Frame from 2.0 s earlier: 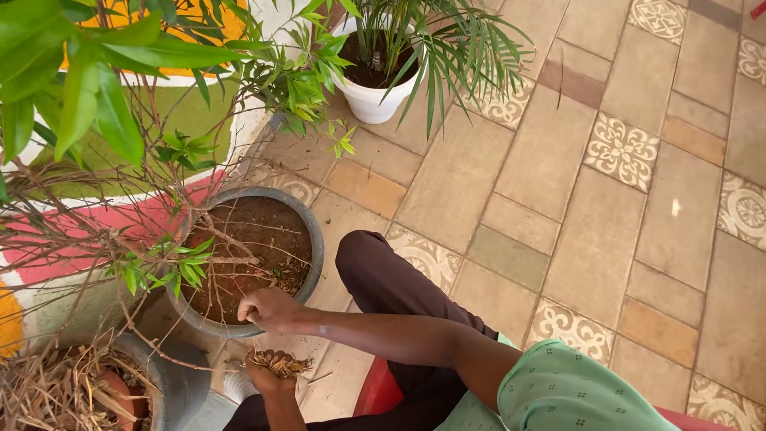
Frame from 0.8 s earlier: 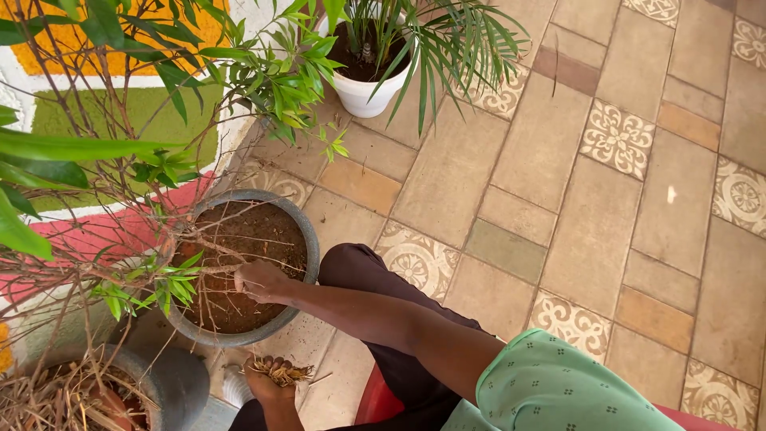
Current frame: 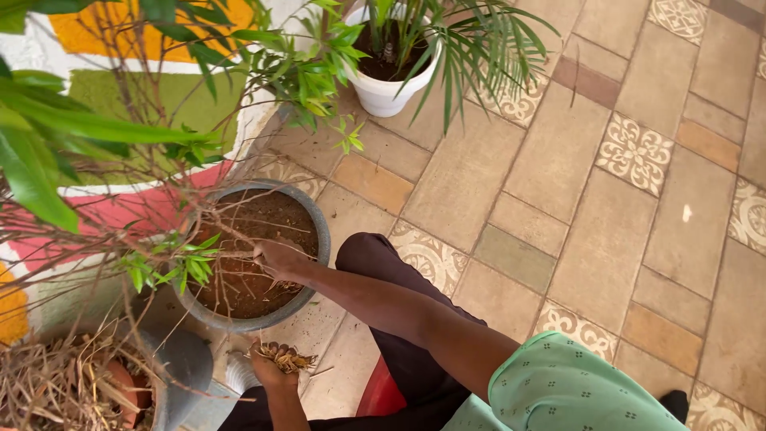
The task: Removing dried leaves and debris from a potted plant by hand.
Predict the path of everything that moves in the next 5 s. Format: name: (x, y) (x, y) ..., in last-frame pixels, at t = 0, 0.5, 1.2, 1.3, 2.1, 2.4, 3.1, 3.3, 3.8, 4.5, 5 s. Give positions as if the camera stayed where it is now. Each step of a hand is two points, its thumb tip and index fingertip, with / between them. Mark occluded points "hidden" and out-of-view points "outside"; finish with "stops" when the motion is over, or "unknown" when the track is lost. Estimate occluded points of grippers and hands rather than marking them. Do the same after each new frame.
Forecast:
bunch of dried leaves and twigs: (287, 358) (309, 336) (318, 336) (324, 336) (306, 349) (309, 359) (309, 344) stops
left hand: (255, 341)/(260, 340) (277, 321)/(290, 326) (282, 325)/(294, 320) (288, 322)/(298, 319) (271, 336)/(279, 334) (274, 344)/(284, 347) (279, 326)/(290, 338) stops
right hand: (251, 258)/(255, 259) (287, 208)/(284, 208) (310, 245)/(298, 229) (308, 248)/(294, 234) (296, 249)/(294, 249) (291, 231)/(286, 228) (288, 244)/(288, 232) (294, 250)/(286, 236) (293, 221)/(295, 227) (300, 259)/(301, 246) (295, 236)/(308, 230)

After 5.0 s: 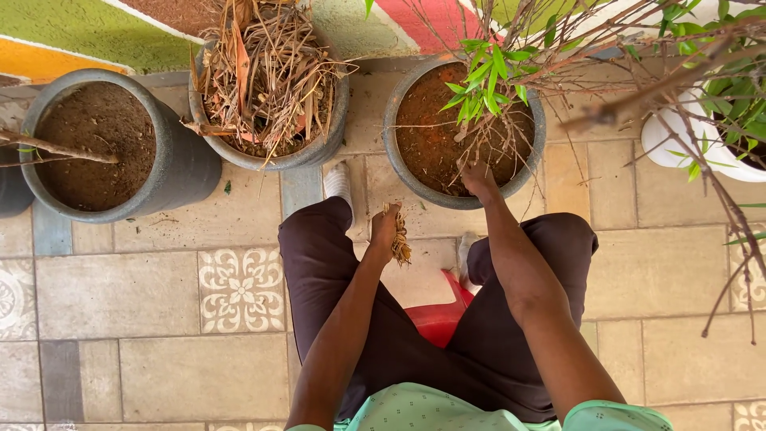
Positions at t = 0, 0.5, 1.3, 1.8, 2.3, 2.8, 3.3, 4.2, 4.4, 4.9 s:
right hand: (459, 163)/(468, 170) (464, 164)/(474, 168) (476, 154)/(483, 173) (462, 173)/(472, 161) (491, 149)/(495, 149) (503, 156)/(495, 156) (488, 151)/(488, 150) (471, 163)/(480, 166) (483, 151)/(479, 165) (480, 165)/(492, 163)

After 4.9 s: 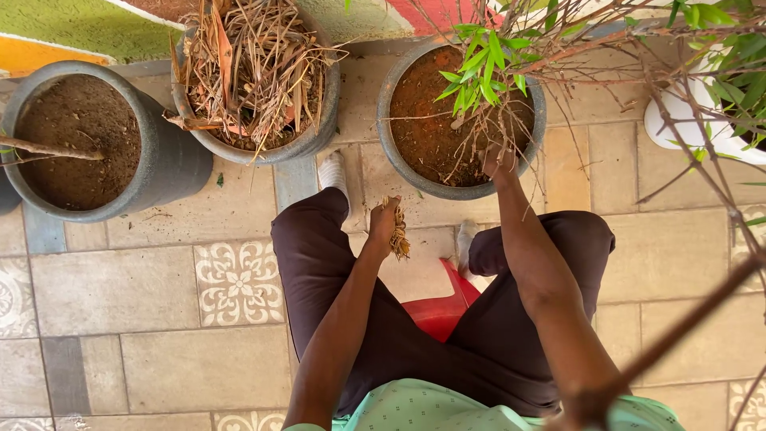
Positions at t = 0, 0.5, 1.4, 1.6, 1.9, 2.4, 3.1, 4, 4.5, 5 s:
right hand: (481, 150)/(493, 147) (467, 167)/(489, 156) (460, 162)/(460, 170) (462, 158)/(462, 164) (456, 162)/(472, 164) (461, 178)/(461, 170) (447, 172)/(454, 176) (457, 154)/(469, 171) (452, 152)/(458, 160) (460, 141)/(462, 155)

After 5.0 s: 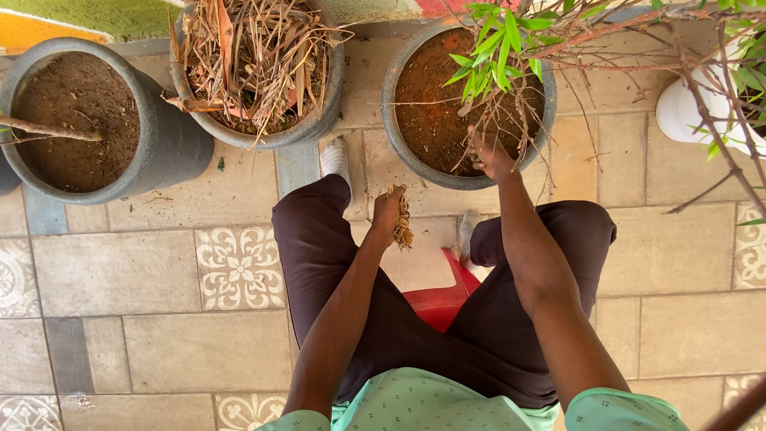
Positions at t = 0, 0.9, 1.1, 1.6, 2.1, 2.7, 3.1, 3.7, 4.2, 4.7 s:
right hand: (468, 127)/(469, 142) (465, 174)/(472, 156) (451, 166)/(462, 160) (456, 153)/(468, 146) (435, 168)/(457, 167) (468, 133)/(471, 146) (465, 145)/(479, 141) (498, 120)/(495, 138) (488, 161)/(493, 148) (479, 152)/(494, 148)

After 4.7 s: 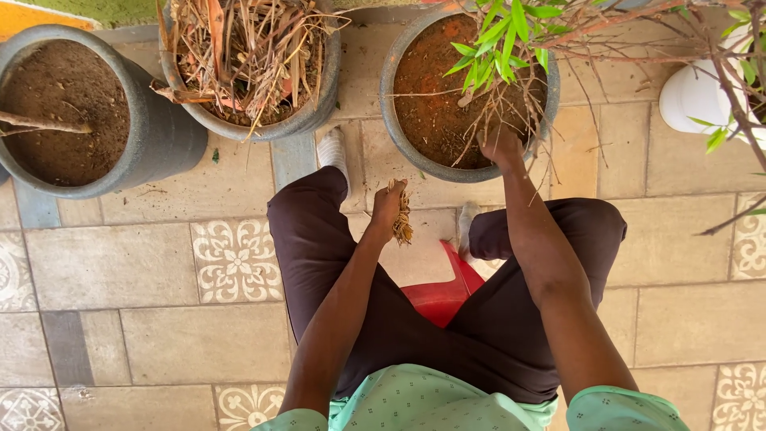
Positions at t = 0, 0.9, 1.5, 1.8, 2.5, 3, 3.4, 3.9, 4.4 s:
bunch of dried leaves and twigs: (402, 217) (403, 217) (405, 220) (402, 227) (408, 231) (407, 230) (400, 230) (410, 220) (417, 225)
left hand: (404, 181)/(402, 196) (406, 181)/(402, 196) (409, 185)/(405, 200) (405, 192)/(402, 207) (410, 192)/(408, 208) (413, 192)/(408, 208) (409, 193)/(404, 207) (409, 185)/(410, 196) (413, 181)/(422, 189)
right hand: (481, 141)/(497, 137) (475, 153)/(488, 139) (503, 115)/(511, 114) (507, 108)/(510, 109) (498, 118)/(500, 121) (504, 113)/(506, 109) (509, 104)/(497, 127) (513, 103)/(492, 131) (429, 183)/(422, 190)

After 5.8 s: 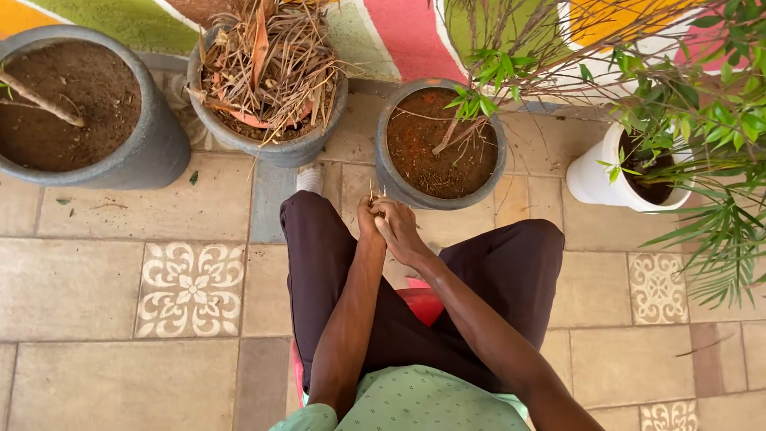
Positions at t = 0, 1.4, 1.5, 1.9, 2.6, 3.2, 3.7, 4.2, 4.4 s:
bunch of dried leaves and twigs: (379, 208) (393, 212) (393, 211) (394, 209) (395, 219) (350, 219) (343, 223) stops
left hand: (366, 195)/(377, 200) (369, 194)/(384, 203) (369, 194)/(385, 202) (371, 190)/(387, 199) (374, 194)/(392, 191) (331, 186)/(337, 197) (329, 192)/(331, 203) stops
right hand: (380, 218)/(375, 211) (376, 239)/(375, 200) (377, 238)/(375, 200) (378, 233)/(376, 194) (445, 196)/(428, 188) (446, 175)/(452, 166) (415, 195)/(419, 187) (417, 193)/(422, 191) (429, 182)/(436, 170)

